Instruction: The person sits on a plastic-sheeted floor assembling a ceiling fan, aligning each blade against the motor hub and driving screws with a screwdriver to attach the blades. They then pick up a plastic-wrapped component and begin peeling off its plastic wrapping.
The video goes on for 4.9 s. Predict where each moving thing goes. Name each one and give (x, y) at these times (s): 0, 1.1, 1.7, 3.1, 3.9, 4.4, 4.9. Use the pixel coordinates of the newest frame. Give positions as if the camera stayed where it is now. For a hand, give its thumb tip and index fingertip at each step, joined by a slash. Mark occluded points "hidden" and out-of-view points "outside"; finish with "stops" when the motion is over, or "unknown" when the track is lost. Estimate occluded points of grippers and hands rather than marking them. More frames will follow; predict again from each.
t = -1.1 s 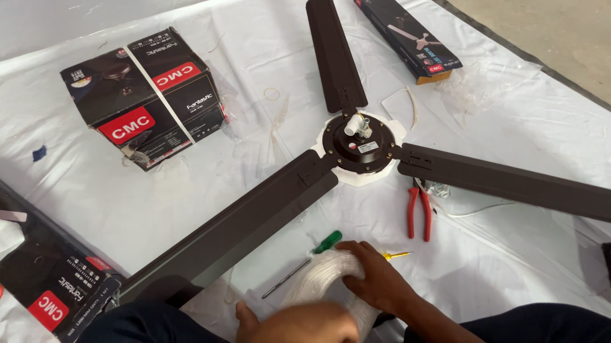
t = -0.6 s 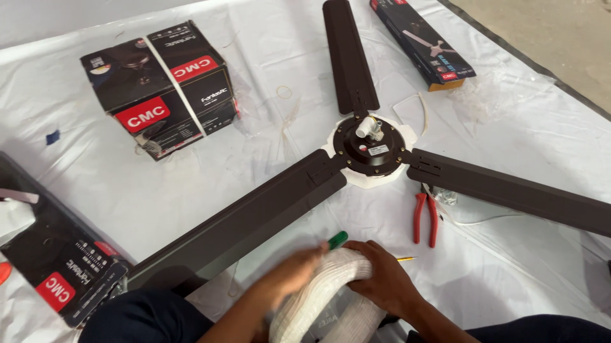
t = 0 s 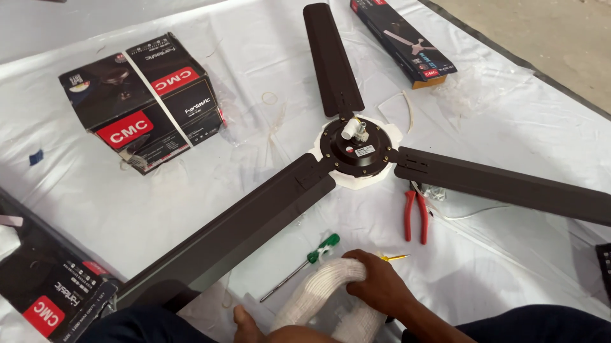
plastic-wrapped coil of white wire: (331, 297) (329, 311) (340, 316) (331, 273) (329, 294) stops
left hand: (334, 257)/(325, 275) (316, 253)/(291, 286) (310, 236)/(305, 242) unknown
right hand: (351, 291)/(345, 261) (349, 297)/(346, 260) (350, 290)/(347, 254) (353, 281)/(347, 251) (352, 280)/(343, 248) (349, 276)/(341, 246) (344, 275)/(339, 247)

